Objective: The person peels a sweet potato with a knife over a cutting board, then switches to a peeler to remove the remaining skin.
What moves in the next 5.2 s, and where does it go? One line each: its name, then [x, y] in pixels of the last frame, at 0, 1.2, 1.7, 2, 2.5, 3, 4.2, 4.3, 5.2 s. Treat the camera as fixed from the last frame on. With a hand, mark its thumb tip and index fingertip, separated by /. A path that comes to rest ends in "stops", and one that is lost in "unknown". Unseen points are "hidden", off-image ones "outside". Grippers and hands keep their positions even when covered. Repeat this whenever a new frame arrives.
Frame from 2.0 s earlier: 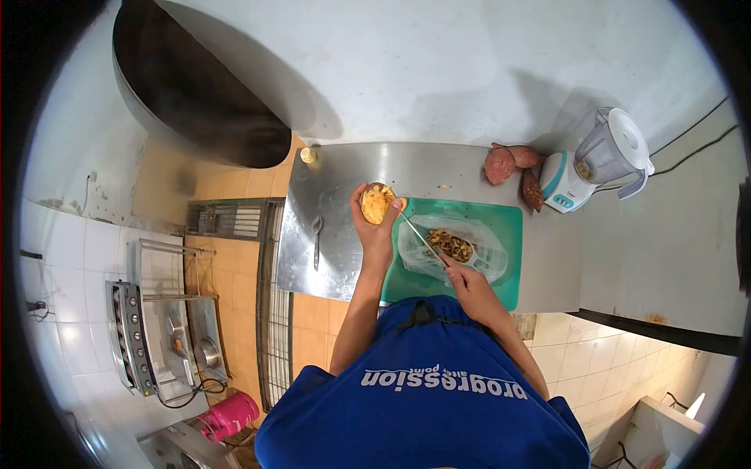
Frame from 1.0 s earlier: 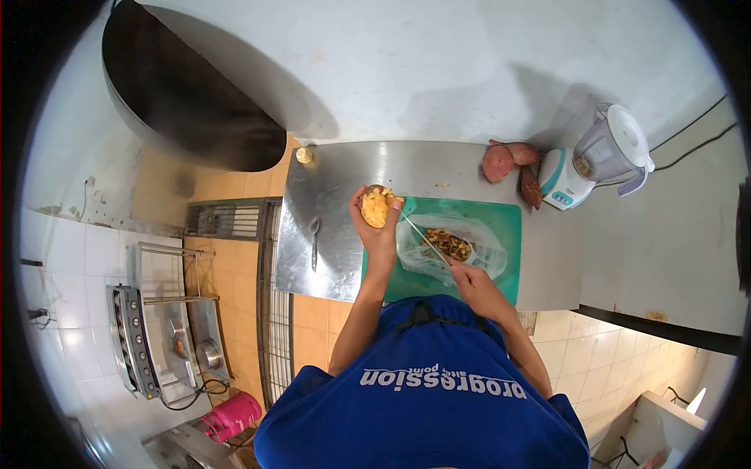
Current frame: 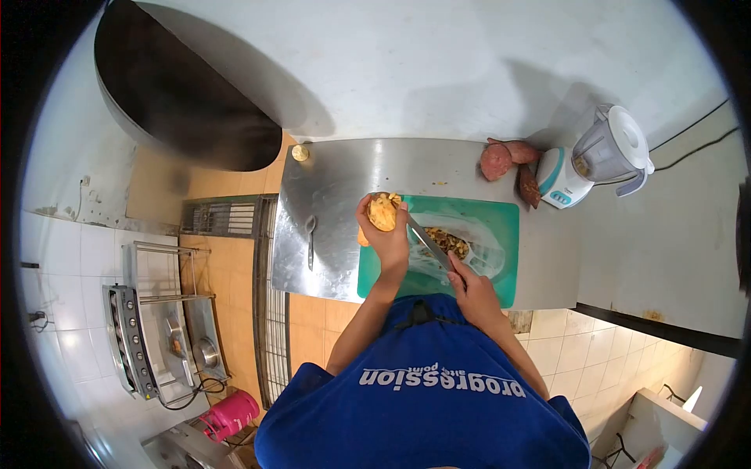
partly peeled sweet potato chunk: [384, 211] [411, 219] [419, 224] [419, 222] [422, 218] [419, 218] [418, 217] [417, 218] [392, 211]
kitchen knife: [433, 246] [448, 232] [440, 243] [442, 239] [441, 232] [437, 234] [438, 233] [438, 233] [445, 241]
left hand: [401, 201]/[375, 190] [410, 215]/[411, 192] [427, 232]/[424, 204] [437, 236]/[432, 205] [438, 218]/[424, 192] [438, 226]/[423, 195] [437, 226]/[419, 191] [440, 227]/[420, 194] [422, 217]/[384, 185]
right hand: [451, 273]/[452, 253] [458, 265]/[463, 239] [462, 267]/[473, 228] [460, 266]/[470, 228] [459, 262]/[474, 228] [455, 265]/[467, 230] [454, 264]/[468, 228] [456, 264]/[468, 228] [465, 271]/[474, 240]

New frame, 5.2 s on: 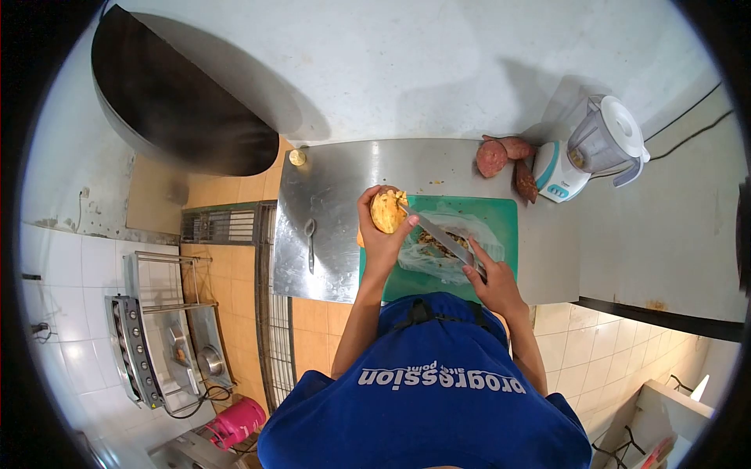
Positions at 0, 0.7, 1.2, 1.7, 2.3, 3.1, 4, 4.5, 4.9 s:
partly peeled sweet potato chunk: [388, 210] [382, 207] [387, 207] [382, 207] [379, 208] [401, 218] stops
kitchen knife: [444, 238] [439, 237] [440, 238] [441, 239] [436, 238] [436, 233] [434, 231] [435, 233] [427, 223]
left hand: [418, 215]/[380, 184] [405, 199]/[370, 186] [408, 205]/[375, 183] [404, 198]/[371, 185] [402, 199]/[369, 190] [405, 209]/[400, 192] [406, 213]/[396, 192] [407, 222]/[404, 198] [402, 208]/[397, 192]
right hand: [464, 268]/[472, 236] [451, 268]/[461, 240] [460, 267]/[466, 239] [453, 265]/[468, 236] [448, 265]/[461, 239] [456, 262]/[463, 233] [454, 257]/[463, 223] [453, 259]/[462, 223] [444, 255]/[456, 221]

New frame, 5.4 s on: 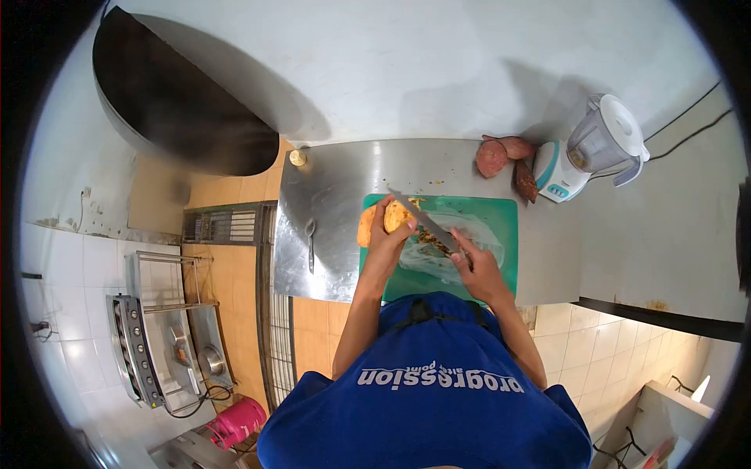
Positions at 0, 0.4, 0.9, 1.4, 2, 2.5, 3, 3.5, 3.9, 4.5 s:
partly peeled sweet potato chunk: [399, 216] [420, 229] [427, 238] [415, 234] [401, 232] [393, 226] [381, 218] stops
kitchen knife: [432, 226] [421, 235] [416, 228] [447, 218] [451, 233] [450, 233] [434, 255] [432, 258] [437, 249] [434, 251]
left hand: [411, 217]/[397, 192] [430, 243]/[418, 207] [443, 249]/[429, 216] [436, 246]/[419, 216] [401, 239]/[398, 208] [393, 223]/[389, 204] [396, 223]/[371, 201] [397, 222]/[365, 200] [401, 211]/[366, 198] [396, 213]/[367, 196]
right hand: [452, 252]/[456, 228] [444, 255]/[451, 224] [438, 250]/[441, 216] [466, 246]/[468, 228] [465, 258]/[470, 243] [470, 263]/[473, 243] [456, 278]/[455, 261] [454, 280]/[452, 266] [455, 274]/[458, 251] [452, 276]/[453, 255]

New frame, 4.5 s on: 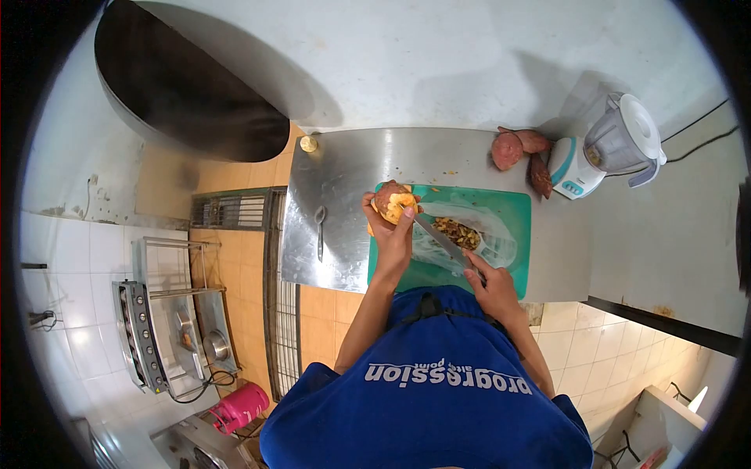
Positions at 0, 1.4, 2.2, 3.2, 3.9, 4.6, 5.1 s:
partly peeled sweet potato chunk: [395, 203] [415, 222] [476, 166] [476, 151] [409, 197] stops
kitchen knife: [447, 244] [462, 249] [507, 212] [501, 215] [445, 216] [473, 227] [463, 239]
left hand: [410, 204]/[381, 185] [389, 210]/[405, 200] [411, 207]/[400, 198] [477, 160]/[475, 134] [397, 205]/[413, 183] [400, 193]/[410, 177] [398, 193]/[408, 176]
right hand: [465, 271]/[466, 248] [479, 271]/[483, 249] [508, 247]/[501, 234] [507, 251]/[506, 241] [467, 248]/[468, 230] [489, 256]/[495, 239] [484, 262]/[488, 245]

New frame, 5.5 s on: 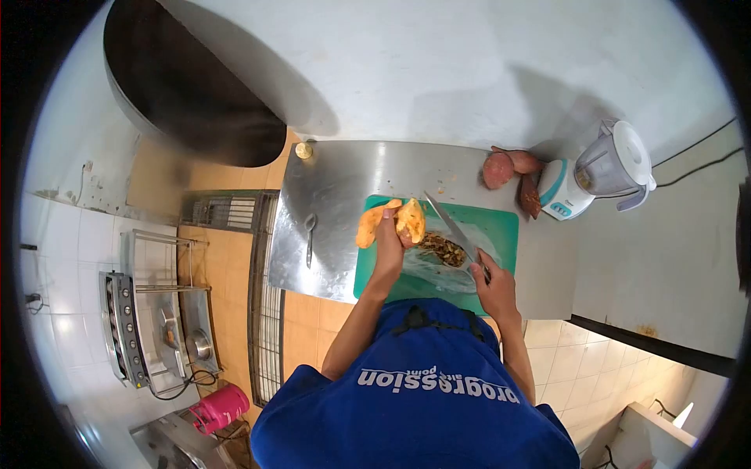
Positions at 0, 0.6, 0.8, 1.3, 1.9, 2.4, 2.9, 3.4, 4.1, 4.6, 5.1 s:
partly peeled sweet potato chunk: [410, 222] [413, 234] [417, 236] [417, 235] [431, 245] [424, 231] [409, 236] [423, 236] [427, 235] [422, 238] [411, 236]
kitchen knife: [456, 232] [444, 241] [448, 240] [458, 221] [470, 221] [482, 223] [496, 234] [432, 240] [417, 236] [413, 240] [488, 219]
left hand: [383, 205]/[408, 201] [396, 210]/[411, 212] [400, 214]/[413, 217] [407, 213]/[425, 217] [434, 239]/[432, 230] [428, 235]/[418, 217] [401, 215]/[414, 221] [412, 214]/[429, 211] [437, 256]/[429, 210] [437, 259]/[431, 215] [420, 231]/[416, 214]
right hand: [469, 266]/[475, 250] [459, 270]/[466, 252] [461, 267]/[467, 251] [468, 254]/[472, 240] [477, 252]/[477, 247] [485, 250]/[490, 242] [495, 260]/[511, 249] [455, 266]/[462, 237] [441, 269]/[445, 234] [438, 269]/[440, 231] [488, 244]/[503, 221]

